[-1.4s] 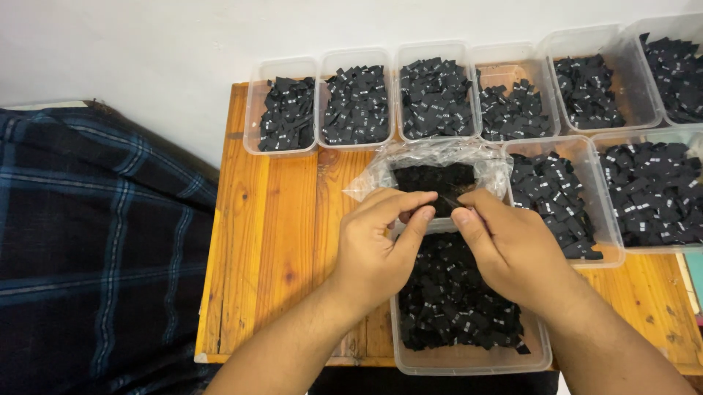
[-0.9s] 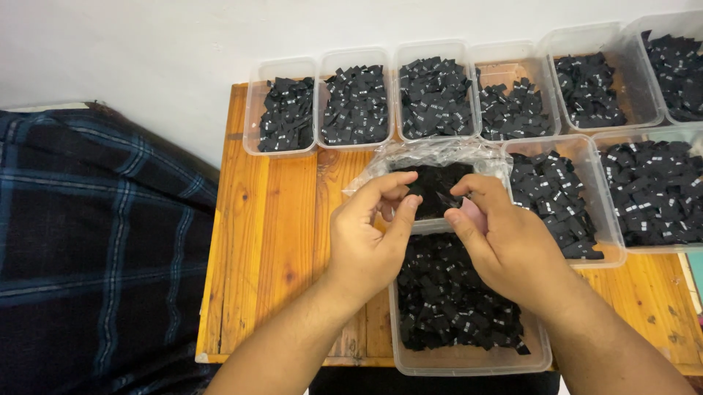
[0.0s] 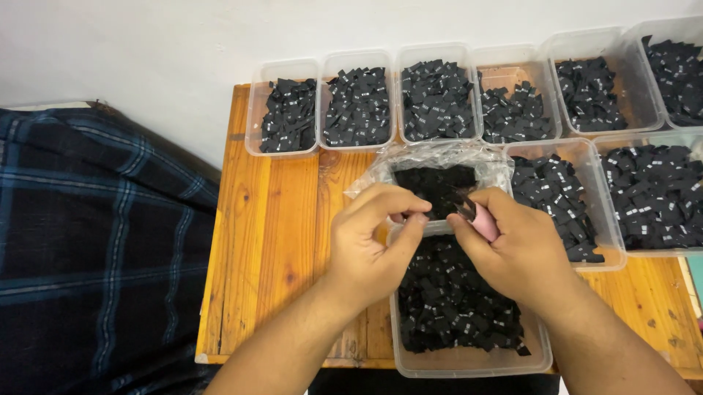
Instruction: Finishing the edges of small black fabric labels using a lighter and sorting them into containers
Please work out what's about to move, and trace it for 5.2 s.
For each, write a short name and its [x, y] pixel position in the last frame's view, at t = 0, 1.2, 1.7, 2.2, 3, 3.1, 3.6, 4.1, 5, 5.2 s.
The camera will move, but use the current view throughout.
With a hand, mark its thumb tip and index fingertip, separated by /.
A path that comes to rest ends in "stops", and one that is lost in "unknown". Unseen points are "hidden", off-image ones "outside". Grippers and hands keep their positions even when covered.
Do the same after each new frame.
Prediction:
pink thread snips: [478, 217] [501, 236] [485, 226] [460, 225] [458, 229] [459, 229] [457, 229] [465, 212] [468, 212] [472, 214]
small black fabric label: [427, 214] [454, 227] [440, 213] [440, 217] [443, 223] [443, 223] [443, 226] [439, 214] [430, 200] [430, 199]
left hand: [426, 211]/[432, 204] [450, 232]/[455, 223] [432, 220]/[433, 208] [431, 220]/[436, 216] [442, 228]/[443, 219] [442, 228]/[443, 219] [439, 228]/[441, 220] [432, 217]/[437, 210] [426, 210]/[428, 195] [424, 207]/[428, 195]
right hand: [455, 219]/[465, 208] [464, 234]/[463, 232] [475, 236]/[456, 214] [461, 236]/[454, 231] [457, 234]/[447, 229] [457, 236]/[449, 232] [458, 237]/[452, 239] [470, 220]/[462, 218] [452, 213]/[447, 177] [459, 219]/[462, 168]

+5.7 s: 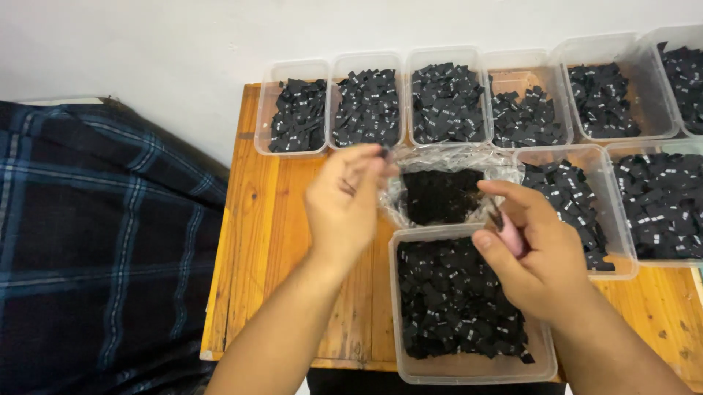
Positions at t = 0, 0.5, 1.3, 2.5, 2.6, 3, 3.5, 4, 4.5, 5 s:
pink thread snips: [505, 229] [516, 232] [509, 229] [519, 232] [518, 231] [509, 229] [505, 238] [513, 238] [543, 241] hidden
small black fabric label: hidden hidden hidden [453, 238] [453, 237] [458, 216] [460, 218] [468, 224] [462, 213] [469, 219]
left hand: [376, 165]/[379, 150] [357, 144]/[360, 141] [427, 253]/[427, 255] [451, 242]/[446, 246] [453, 243]/[442, 245] [453, 217]/[454, 213] [457, 223]/[454, 201] [461, 228]/[464, 207] [456, 216]/[460, 210] [463, 221]/[465, 218]
right hand: [484, 234]/[485, 186] [491, 232]/[498, 187] [483, 229]/[490, 184] [491, 228]/[490, 196] [489, 227]/[487, 198] [482, 229]/[479, 204] [478, 234]/[473, 213] [478, 232]/[478, 221] [492, 260]/[525, 248] [551, 359]/[530, 338]

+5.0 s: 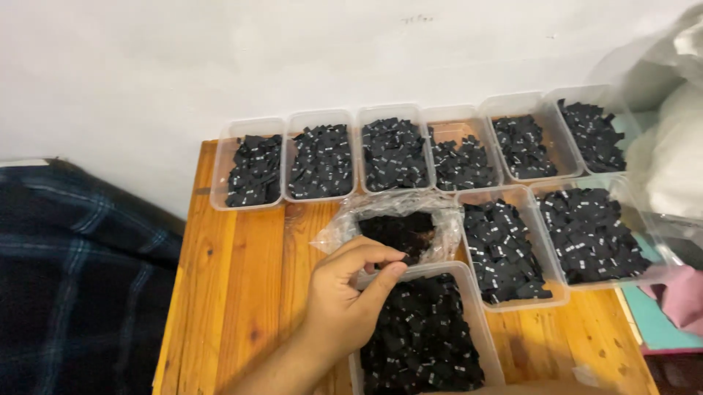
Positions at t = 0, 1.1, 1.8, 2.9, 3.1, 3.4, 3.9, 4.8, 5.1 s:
small black fabric label: [408, 260] [392, 243] [391, 258] stops
left hand: [402, 262]/[404, 260] [386, 250]/[392, 246] [386, 262]/[388, 261] stops
right hand: [478, 388]/[464, 370] [424, 263]/[416, 267] [418, 276]/[412, 267] [418, 276]/[415, 275] [418, 276]/[414, 276] [417, 275]/[417, 279] [415, 271]/[421, 282] [414, 273]/[413, 276] [413, 272]/[419, 282]

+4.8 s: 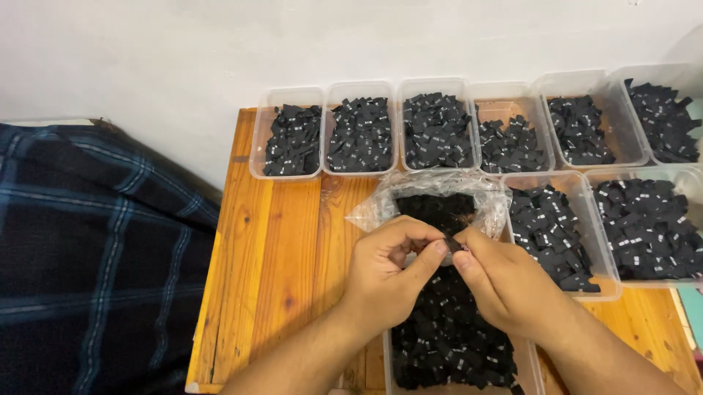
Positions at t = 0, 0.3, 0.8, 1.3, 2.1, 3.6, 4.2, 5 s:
pink thread snips: [458, 247] [456, 245] [460, 238] [457, 244] [455, 246] [470, 235] [489, 253] [498, 251]
right hand: [461, 257]/[457, 260] [459, 257]/[462, 267] [466, 245]/[465, 261] [460, 256]/[466, 266] [459, 254]/[465, 271] [475, 245]/[469, 258] [454, 259]/[455, 232] [461, 256]/[460, 247]

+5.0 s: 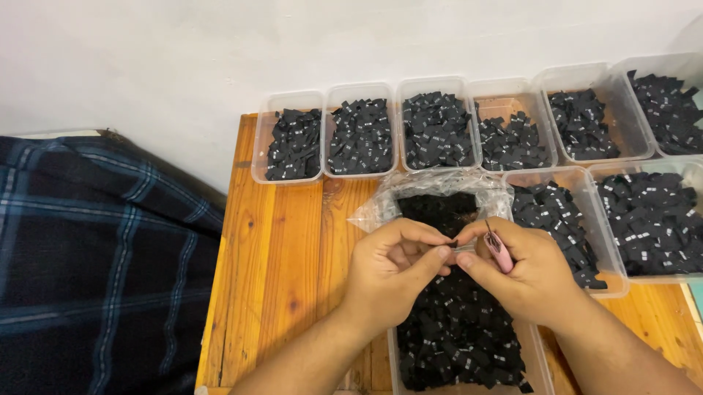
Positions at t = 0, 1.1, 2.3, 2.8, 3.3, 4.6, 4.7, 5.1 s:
pink thread snips: [499, 250] [500, 250] [466, 252] [468, 250] [463, 250] stops
small black fabric label: [453, 245] [455, 245] [437, 236] [444, 242] stops
left hand: [449, 253]/[443, 244] [450, 249]/[453, 242] [432, 241]/[432, 233] [439, 249]/[436, 243] [440, 247]/[439, 245] [435, 244]/[438, 236] [439, 246]/[441, 238] [442, 250]/[443, 244]

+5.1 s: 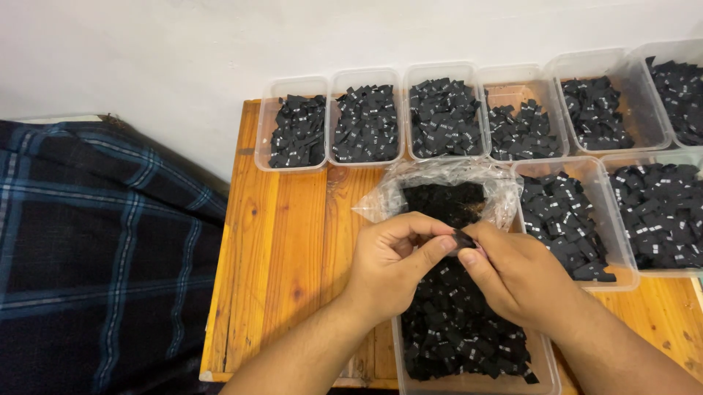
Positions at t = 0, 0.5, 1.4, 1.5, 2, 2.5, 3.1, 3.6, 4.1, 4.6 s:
pink thread snips: [470, 242] [467, 240] [473, 235] [472, 235] [477, 237] [501, 244] [503, 241] [498, 250] [571, 202] [558, 211]
small black fabric label: [455, 237] [455, 236] [432, 213] [429, 212] [425, 213] [455, 231] [458, 237] [461, 242] hidden hidden
left hand: [452, 241]/[452, 235] [451, 238]/[452, 234] [426, 219]/[430, 210] [422, 217]/[429, 209] [415, 216]/[426, 206] [447, 239]/[445, 214] [447, 238]/[453, 216] [453, 243]/[459, 229] [467, 258]/[473, 257] [425, 249]/[436, 252]
right hand: [467, 256]/[466, 249] [467, 253]/[475, 260] [463, 248]/[473, 215] [462, 248]/[472, 215] [463, 245]/[466, 194] [471, 243]/[471, 221] [477, 237]/[472, 227] [462, 253]/[472, 246] [547, 207]/[590, 227] [525, 224]/[557, 228]

